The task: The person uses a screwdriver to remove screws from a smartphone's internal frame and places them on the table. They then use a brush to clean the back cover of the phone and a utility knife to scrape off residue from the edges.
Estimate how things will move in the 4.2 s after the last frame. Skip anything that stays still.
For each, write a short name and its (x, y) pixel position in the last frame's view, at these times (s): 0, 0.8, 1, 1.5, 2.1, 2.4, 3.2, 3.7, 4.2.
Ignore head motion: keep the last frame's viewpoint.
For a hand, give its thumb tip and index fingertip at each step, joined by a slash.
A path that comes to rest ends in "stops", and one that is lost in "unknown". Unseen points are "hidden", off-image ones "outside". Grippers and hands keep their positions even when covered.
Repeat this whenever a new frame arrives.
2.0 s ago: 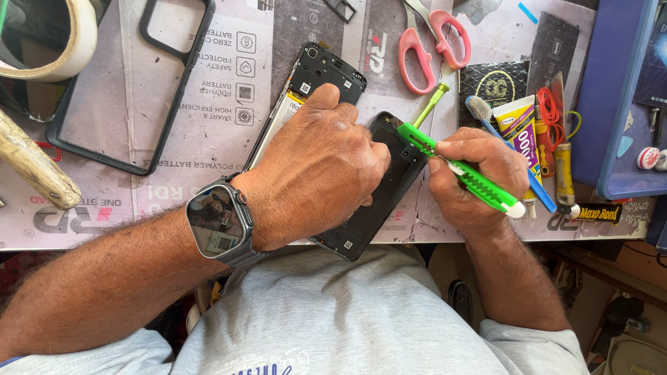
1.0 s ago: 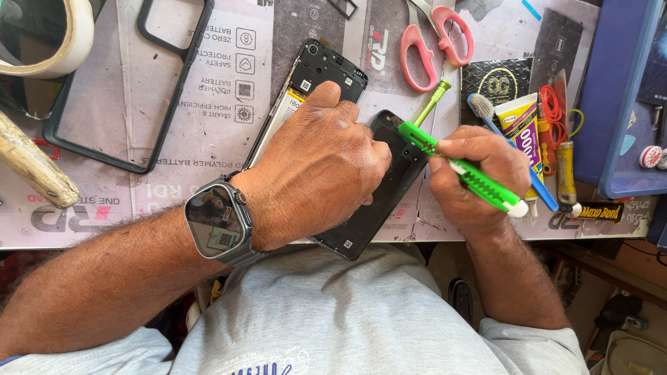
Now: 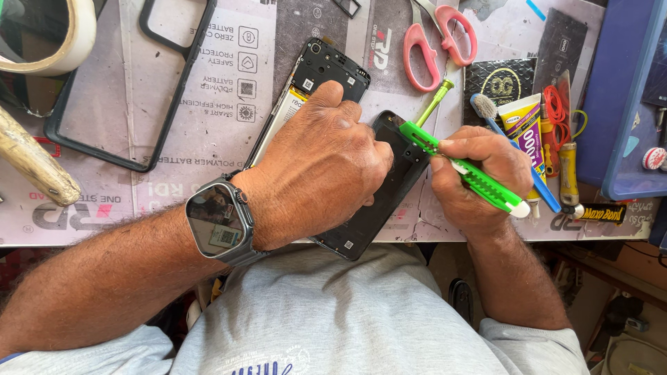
green utility knife: (463, 169) (460, 168) (466, 174) (545, 303) outside stops
black phone back cover: (381, 192) (381, 193) (382, 193) (380, 206) (412, 170) (459, 189) (535, 211) (490, 208) (476, 186)
opened smartphone with exposed battery: (298, 106) (298, 106) (298, 106) (298, 106) (298, 106) (298, 106) (298, 106) (295, 114) (319, 125)
left hand: (373, 192)/(354, 173) (372, 189)/(354, 174) (373, 188)/(356, 173) (404, 199)/(389, 121) (400, 219)/(390, 143) (434, 245)/(423, 156) (318, 158)/(241, 78) (302, 151)/(242, 95) (330, 134)/(296, 96)
right hand: (438, 153)/(454, 145) (436, 151)/(453, 144) (444, 153)/(459, 148) (466, 184)/(475, 183) (474, 172)/(496, 157) (479, 238)/(521, 160) (602, 225)/(506, 178) (565, 211)/(470, 178) (559, 170)/(456, 154)

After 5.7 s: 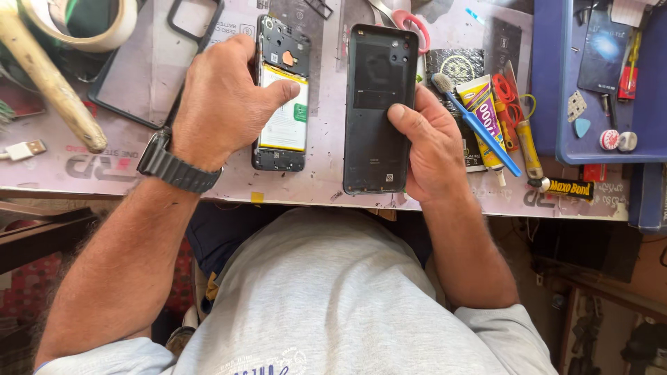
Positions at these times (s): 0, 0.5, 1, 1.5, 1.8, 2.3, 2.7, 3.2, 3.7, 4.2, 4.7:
black phone back cover: (378, 109) (347, 107) (324, 100) (345, 149) (341, 145) (353, 116) (363, 100) (339, 97) (362, 117) (314, 100) (326, 135)
opened smartphone with exposed battery: (282, 96) (267, 97) stops
blue toothbrush: (475, 125) (475, 125) (484, 114) (420, 106) (431, 109) (374, 177) (375, 178) (394, 173) (459, 83) (383, 155) (397, 126)
left hand: (293, 86)/(263, 76) (346, 93)/(367, 73) (290, 47)/(355, 71) (361, 175)/(385, 109) (337, 107)/(379, 111) (313, 56)/(388, 82) (313, 36)/(396, 69) (302, 36)/(377, 57) (340, 58)/(397, 90) (332, 69)/(369, 75) (369, 114)/(391, 143)
right hand: (397, 110)/(384, 81) (373, 121)/(362, 103) (480, 124)/(489, 114) (418, 124)/(413, 94) (433, 127)/(433, 91) (392, 176)/(376, 150) (384, 188)/(368, 170) (405, 172)/(386, 159) (469, 102)/(456, 81) (405, 171)/(394, 147) (404, 126)/(398, 99)

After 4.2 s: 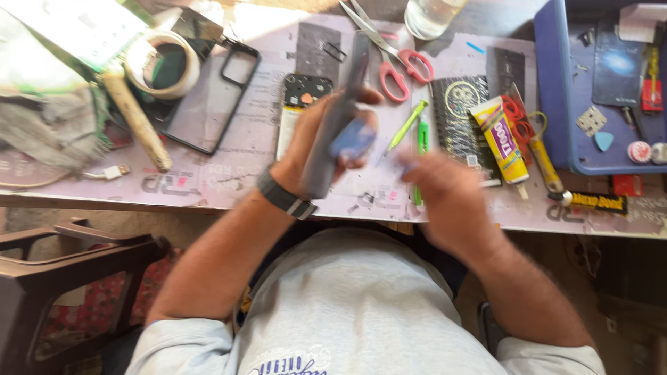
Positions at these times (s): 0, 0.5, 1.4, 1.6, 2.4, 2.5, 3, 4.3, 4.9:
black phone back cover: (336, 117) (346, 145) (335, 129) (340, 124) (296, 115) (293, 117) (278, 118) (251, 127) (228, 145)
blue toothbrush: (391, 156) (398, 127) (431, 127) (428, 121) (471, 146) (471, 143) (474, 139) (472, 147) (472, 147)
left hand: (349, 92)/(380, 97) (380, 127)/(401, 151) (349, 106)/(388, 142) (338, 89)/(395, 132) (256, 78)/(339, 89) (252, 77)/(334, 85) (229, 90)/(305, 75) (188, 112)/(275, 75) (166, 129)/(247, 92)
right hand: (416, 177)/(403, 154) (410, 136)/(401, 111) (439, 147)/(432, 125) (435, 141)/(430, 120) (478, 167)/(482, 159) (478, 166)/(483, 158) (475, 161)/(480, 151) (348, 187)/(352, 181) (345, 187)/(349, 180)

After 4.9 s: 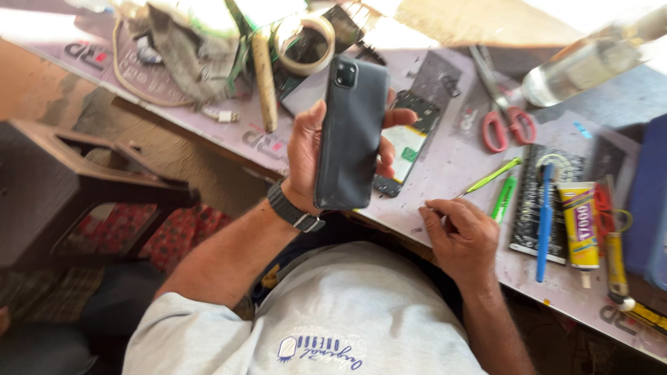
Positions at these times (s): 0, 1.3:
black phone back cover: (351, 132) (399, 135)
left hand: (317, 101)/(389, 94) (345, 251)/(343, 236)
right hand: (423, 208)/(430, 204) (431, 197)/(440, 192)

